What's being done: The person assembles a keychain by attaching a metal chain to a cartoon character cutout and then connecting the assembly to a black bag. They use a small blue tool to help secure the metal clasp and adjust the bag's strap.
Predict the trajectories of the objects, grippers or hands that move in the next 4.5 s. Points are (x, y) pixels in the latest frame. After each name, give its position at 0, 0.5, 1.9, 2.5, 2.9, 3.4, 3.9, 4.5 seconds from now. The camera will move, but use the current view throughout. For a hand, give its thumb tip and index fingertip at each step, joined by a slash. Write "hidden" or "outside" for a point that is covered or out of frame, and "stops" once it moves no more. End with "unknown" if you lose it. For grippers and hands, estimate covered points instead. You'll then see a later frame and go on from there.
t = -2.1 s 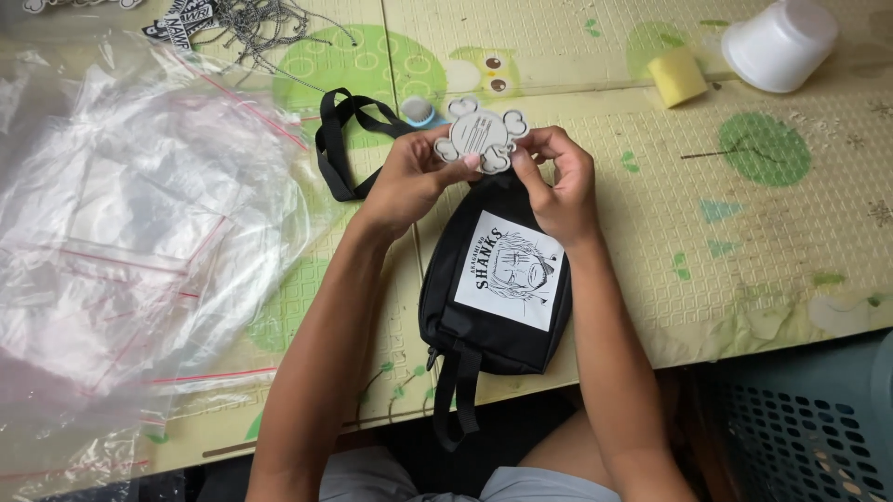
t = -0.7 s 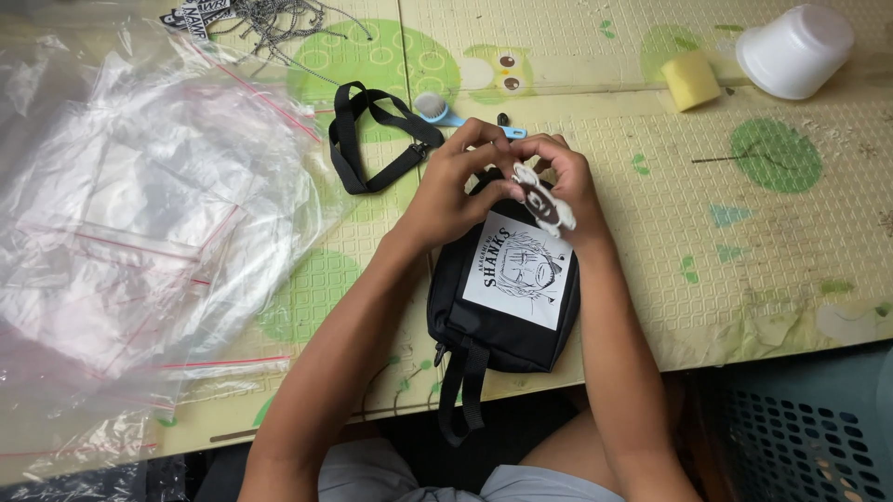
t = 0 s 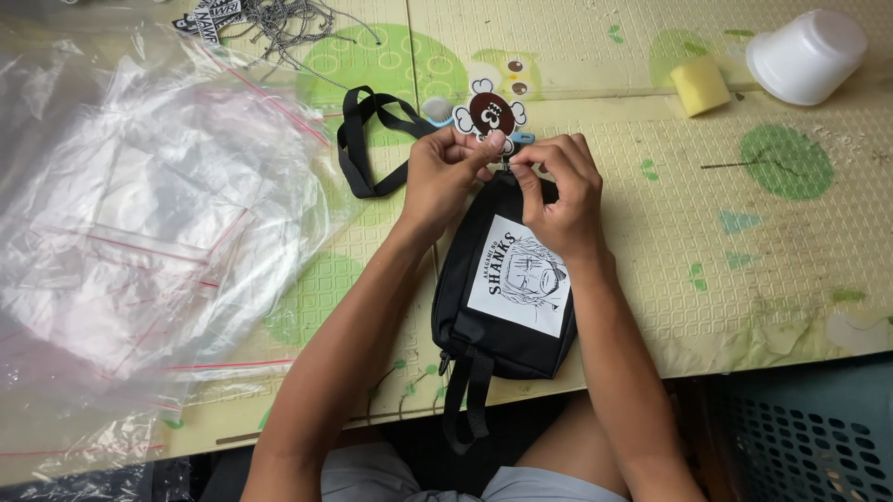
skull-and-crossbones cartoon cutout tag: (490, 116) (494, 110) (494, 123) (494, 116) (492, 135) (489, 113) (502, 144) (501, 142)
left hand: (505, 136)/(487, 152) (507, 149)/(500, 152) (494, 160)/(495, 161) (485, 158)/(486, 156) (483, 161)/(482, 161) (492, 151)/(487, 148) (492, 162)/(495, 138) (495, 157)/(492, 129)
right hand: (509, 159)/(510, 162) (513, 155)/(513, 160) (486, 169)/(490, 174) (500, 167)/(507, 175) (504, 163)/(511, 172) (498, 160)/(506, 163) (507, 154)/(511, 155) (508, 154)/(508, 153)

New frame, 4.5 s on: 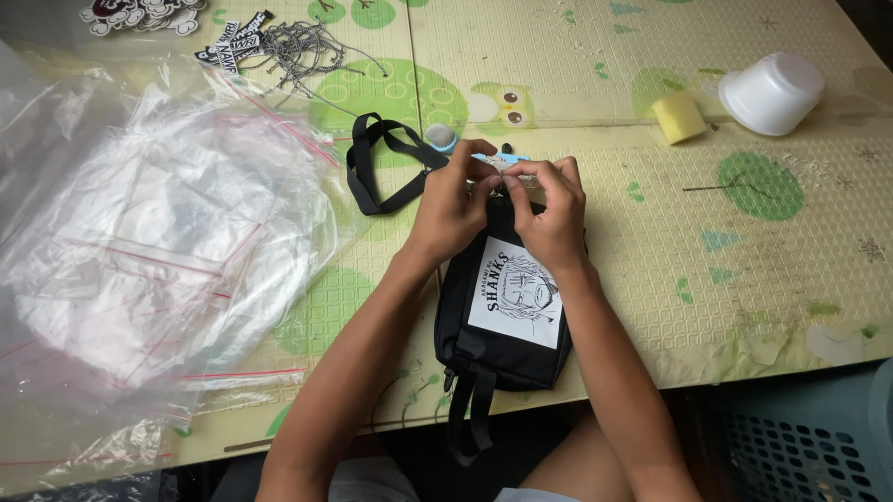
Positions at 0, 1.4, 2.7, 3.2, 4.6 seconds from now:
skull-and-crossbones cartoon cutout tag: (501, 165) (494, 171) (513, 181) (512, 177) hidden
left hand: (495, 178)/(492, 153) (485, 182)/(481, 160) (491, 194)/(495, 172) (492, 198)/(497, 180) (501, 180)/(496, 181)
right hand: (507, 176)/(508, 175) (491, 187)/(494, 182) (508, 185)/(508, 189) (508, 197)/(505, 199) (510, 179)/(508, 188)

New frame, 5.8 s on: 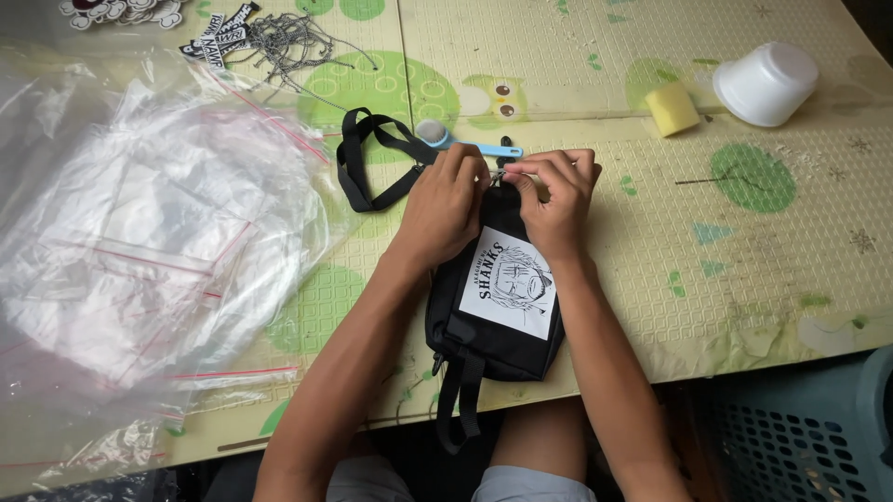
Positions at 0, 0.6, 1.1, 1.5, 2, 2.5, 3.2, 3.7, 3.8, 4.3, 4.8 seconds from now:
skull-and-crossbones cartoon cutout tag: (494, 176) (482, 177) (508, 166) (511, 135) (527, 149) (525, 170) (532, 148) stops
black Shanks bag with strap: (497, 286) (495, 286) (496, 282) (498, 285) (498, 285) (498, 285) (496, 289) (499, 284) (497, 277) (511, 245) (516, 251)
left hand: (482, 179)/(480, 183) (477, 191)/(475, 193) (495, 178)/(484, 189) (507, 182)/(489, 143) (489, 173)/(489, 153) (491, 186)/(486, 154) (425, 153)/(434, 134) (440, 189)/(421, 162) (432, 182)/(418, 164) (411, 137)/(418, 160) (479, 176)/(479, 191)
right hand: (503, 169)/(507, 171) (499, 164)/(507, 168) (510, 159)/(516, 160) (512, 164)/(515, 168) (512, 167)/(539, 133) (558, 158)/(545, 156) (584, 160)/(541, 210) (493, 178)/(496, 175) (506, 167)/(512, 172) (562, 147)/(567, 142) (475, 192)/(475, 170)

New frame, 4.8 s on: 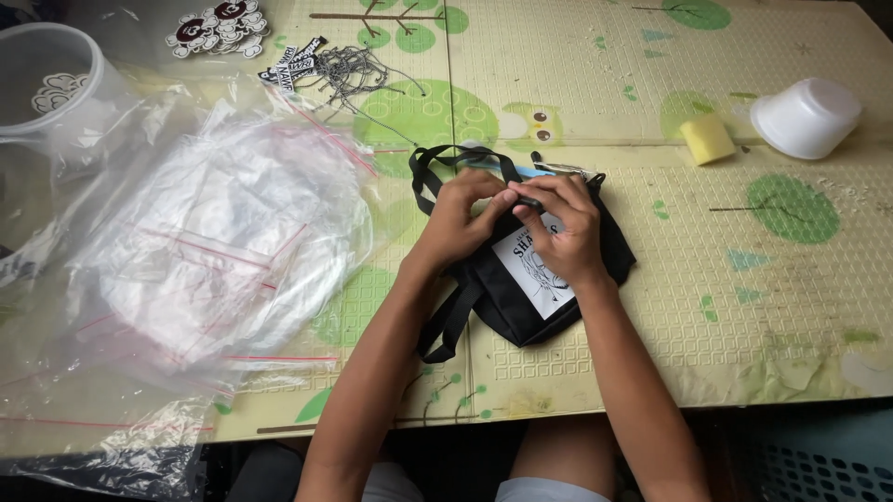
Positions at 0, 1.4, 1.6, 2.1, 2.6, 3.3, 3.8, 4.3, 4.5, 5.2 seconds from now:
black Shanks bag with strap: (547, 264) (536, 222) (540, 221) (543, 250) (545, 250) (544, 251) (537, 249) stops
left hand: (515, 191)/(514, 206) (473, 164)/(464, 150) (484, 158)/(473, 144) (485, 161)/(502, 152) (492, 171)/(496, 160) (499, 175)/(492, 153) (498, 178)/(490, 156) (495, 178)/(486, 157) (496, 177)/(486, 159) (501, 174)/(487, 155)
right hand: (511, 206)/(512, 185) (483, 150)/(487, 139) (493, 155)/(490, 137) (510, 152)/(506, 137) (513, 156)/(505, 140) (504, 156)/(498, 141) (502, 158)/(497, 143) (495, 160)/(488, 145) stops

